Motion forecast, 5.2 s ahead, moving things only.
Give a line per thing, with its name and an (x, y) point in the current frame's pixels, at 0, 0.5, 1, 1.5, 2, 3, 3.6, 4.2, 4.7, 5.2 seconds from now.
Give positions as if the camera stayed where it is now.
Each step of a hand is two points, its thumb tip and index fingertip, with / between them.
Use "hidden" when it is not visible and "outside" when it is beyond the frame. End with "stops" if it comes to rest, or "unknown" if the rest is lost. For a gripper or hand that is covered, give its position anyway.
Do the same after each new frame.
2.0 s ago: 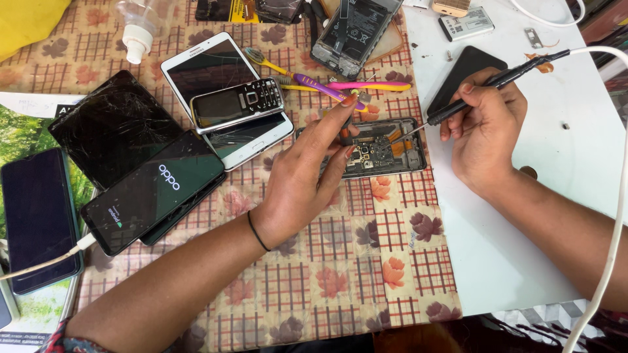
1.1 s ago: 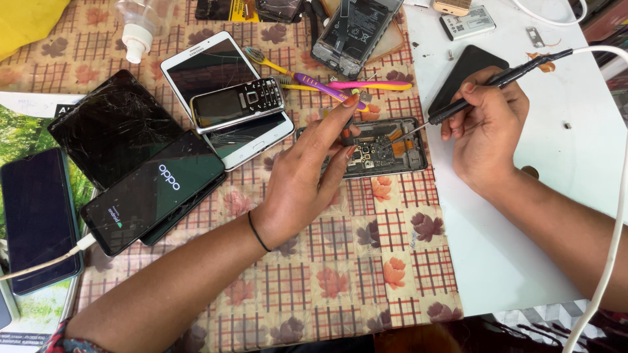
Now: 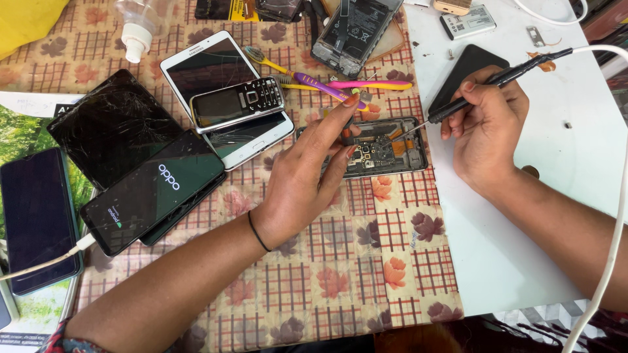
black soldering iron with white cord: (481, 91) (483, 90) (486, 90) (469, 104) (474, 100) (476, 96) (476, 95) (485, 92) stops
small orange and black screwdriver: (346, 132) (346, 132) (337, 131) (338, 131) (330, 131) (337, 124) (341, 126) stops
left hand: (352, 151)/(351, 96) (351, 152)/(349, 95) (344, 147)/(328, 93) (343, 156)/(320, 94) (337, 147)/(310, 90) (339, 145)/(320, 84) (344, 147)/(334, 87) (344, 147)/(338, 90) stops
right hand: (474, 84)/(469, 94) (477, 85)/(472, 92) (480, 84)/(475, 93) (458, 109)/(453, 122) (476, 90)/(467, 106) (476, 87)/(467, 101) (476, 87)/(467, 100) (481, 84)/(475, 92) stops

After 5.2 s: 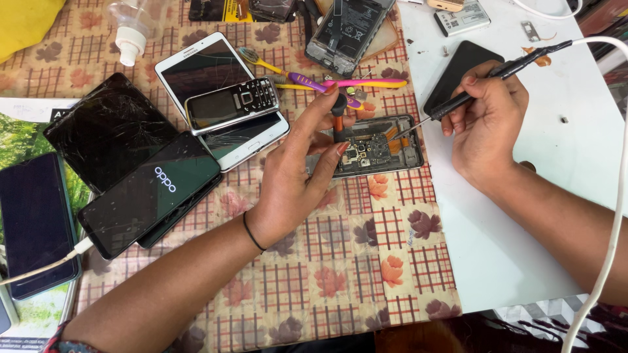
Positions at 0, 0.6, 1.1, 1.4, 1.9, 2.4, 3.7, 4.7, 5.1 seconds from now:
left hand: (341, 145)/(332, 88) (342, 146)/(333, 88) (342, 146)/(333, 87) (342, 146)/(334, 89) (341, 146)/(334, 90) (341, 147)/(334, 90) (341, 146)/(334, 90) (341, 145)/(334, 89) (334, 147)/(319, 93)

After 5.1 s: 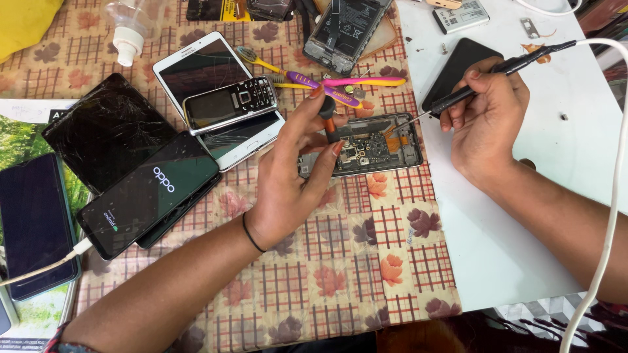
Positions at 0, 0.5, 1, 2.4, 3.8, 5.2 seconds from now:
black soldering iron with white cord: (480, 83) (484, 84) (455, 104) (474, 70) (447, 87) (447, 87)
small orange and black screwdriver: (330, 126) (322, 128) (318, 128) (314, 116) (329, 127) (330, 127)
left hand: (331, 147)/(316, 93) (329, 150)/(292, 99) (331, 146)/(288, 99) (317, 137)/(287, 87) (330, 143)/(316, 100) (329, 144)/(317, 100)
right hand: (478, 72)/(475, 84) (485, 73)/(478, 84) (447, 103)/(440, 113) (477, 55)/(458, 76) (434, 82)/(430, 96) (433, 83)/(427, 96)

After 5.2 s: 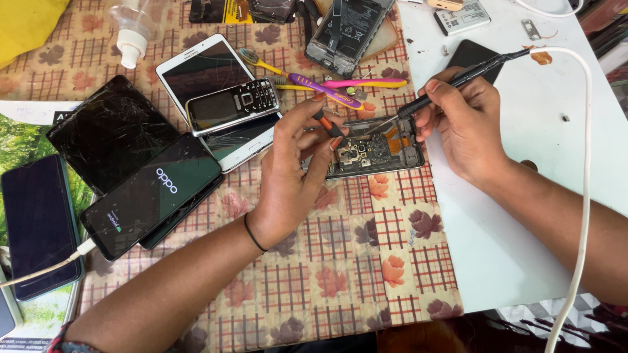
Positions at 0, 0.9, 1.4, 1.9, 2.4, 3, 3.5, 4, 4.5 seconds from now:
black soldering iron with white cord: (447, 88) (449, 83) (458, 94) (454, 89) (439, 48) (398, 59) (397, 61) stops
small orange and black screwdriver: (331, 128) (330, 128) (328, 127) (323, 124) (318, 120) (317, 121) (320, 122) stops
left hand: (330, 145)/(318, 101) (330, 145)/(316, 99) (330, 145)/(313, 100) (324, 143)/(308, 98) (323, 142)/(299, 93) (325, 142)/(295, 91) (327, 143)/(302, 92) stops
right hand: (434, 84)/(428, 97) (441, 77)/(431, 90) (445, 92)/(438, 96) (436, 96)/(437, 86) (445, 50)/(426, 61) (407, 44)/(391, 69) (399, 50)/(389, 73) (395, 52)/(386, 74) (393, 54)/(385, 75)

